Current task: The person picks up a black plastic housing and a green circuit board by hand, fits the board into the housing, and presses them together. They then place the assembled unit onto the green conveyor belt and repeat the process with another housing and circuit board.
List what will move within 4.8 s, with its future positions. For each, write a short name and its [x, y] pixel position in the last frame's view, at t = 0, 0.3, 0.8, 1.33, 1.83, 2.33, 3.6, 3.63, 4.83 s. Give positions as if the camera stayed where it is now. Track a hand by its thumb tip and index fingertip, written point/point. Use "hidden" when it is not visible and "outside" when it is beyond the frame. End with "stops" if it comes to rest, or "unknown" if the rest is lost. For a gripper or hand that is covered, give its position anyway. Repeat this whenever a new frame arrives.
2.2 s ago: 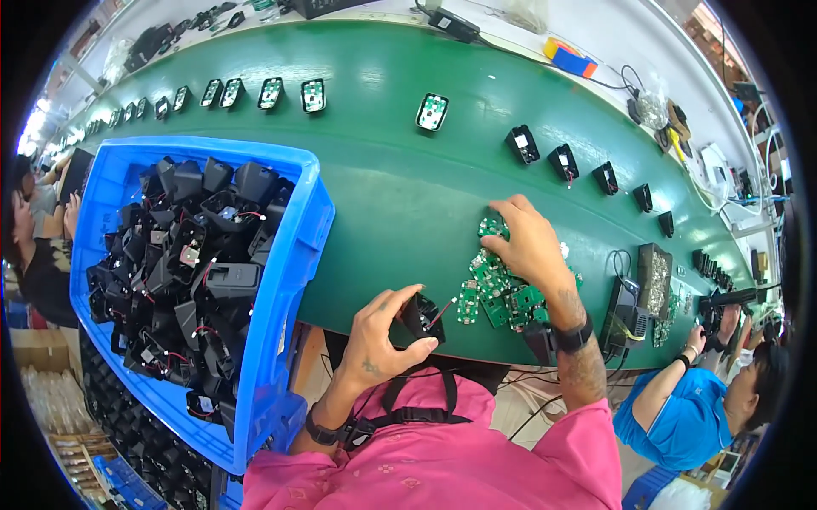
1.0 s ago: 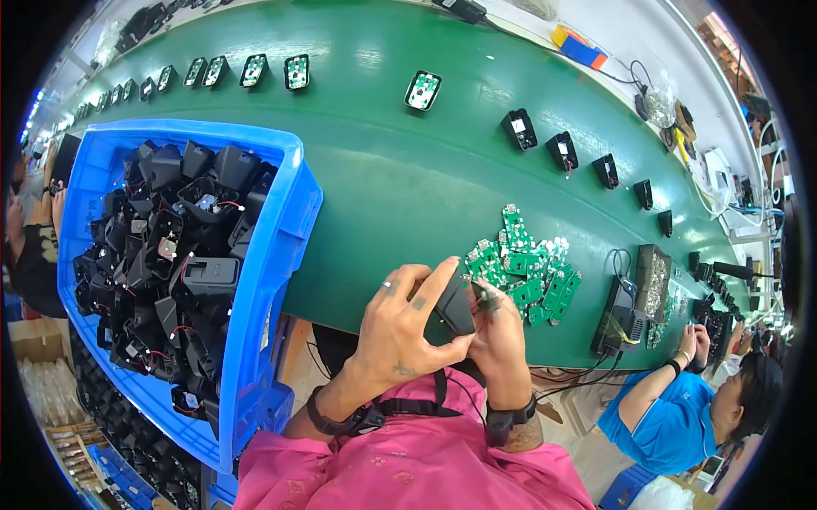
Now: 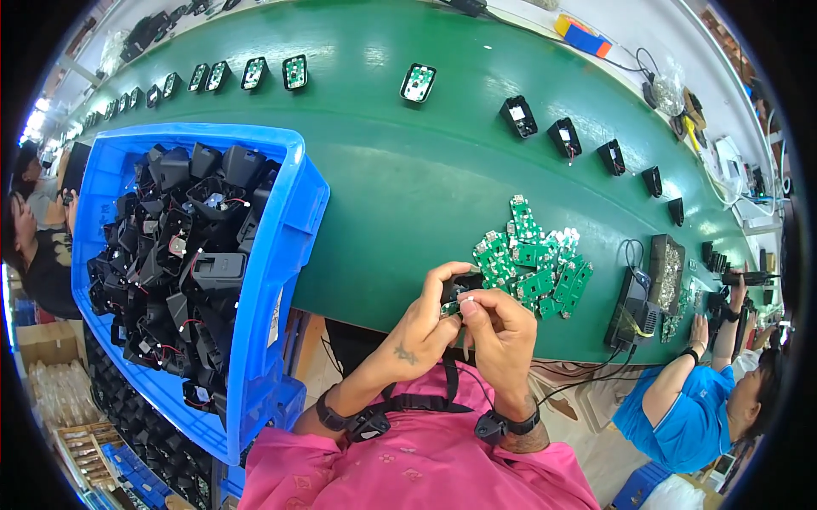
black plastic housing: [462, 286] [453, 281] [468, 302] [467, 299] [462, 285] [445, 287] [457, 277] [453, 277] [468, 288]
green circuit board: [456, 305] [456, 301] [459, 321] [456, 313] [454, 307] [452, 301] [463, 313] [458, 315] [465, 291]
left hand: [456, 316]/[461, 269] [447, 315]/[453, 261] [446, 336]/[471, 282] [457, 347]/[482, 290] [463, 311]/[463, 256] [458, 319]/[467, 261] [466, 301]/[468, 267] [463, 299]/[463, 266] [445, 303]/[457, 261]
right hand: [464, 307]/[461, 303] [472, 312]/[477, 312] [474, 337]/[478, 336] [476, 339]/[479, 344] [475, 311]/[479, 318] [480, 285]/[482, 281] [485, 305]/[479, 316] [481, 304]/[475, 318] [470, 288]/[481, 302]

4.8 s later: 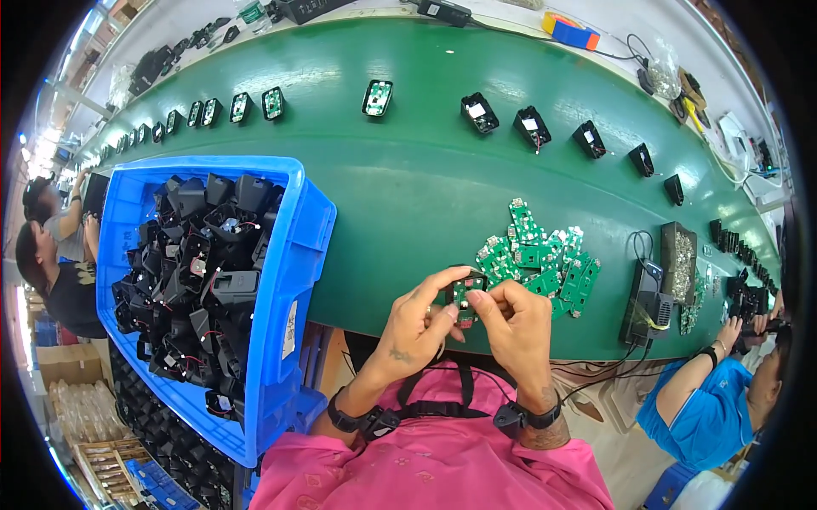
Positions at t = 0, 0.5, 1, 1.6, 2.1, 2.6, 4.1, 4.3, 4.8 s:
black plastic housing: [467, 292] [460, 293] [418, 136] [404, 107] stops
green circuit board: [465, 295] [458, 292] [418, 134] [404, 105] stops
black plastic housing: [480, 113] [480, 113] [480, 113] [471, 109] [455, 272] [420, 331] [449, 333] [461, 334] [465, 328]
green circuit board: hidden hidden [478, 290] [478, 290] [478, 290] [478, 290] [454, 339] [460, 341] [467, 337]
left hand: [451, 309]/[461, 267] [451, 299]/[454, 268] [414, 139]/[414, 118] [476, 138]/[449, 90] [452, 298]/[428, 232] [424, 361]/[404, 306] [446, 347]/[449, 304] [452, 347]/[461, 305] [459, 351]/[463, 310]
right hand: [474, 293]/[486, 305] [468, 294]/[469, 265] [431, 319]/[434, 309] [428, 323]/[430, 321] [450, 316]/[464, 303] [464, 338]/[482, 307] [490, 342]/[478, 331] [483, 341]/[473, 330] [471, 351]/[465, 347]

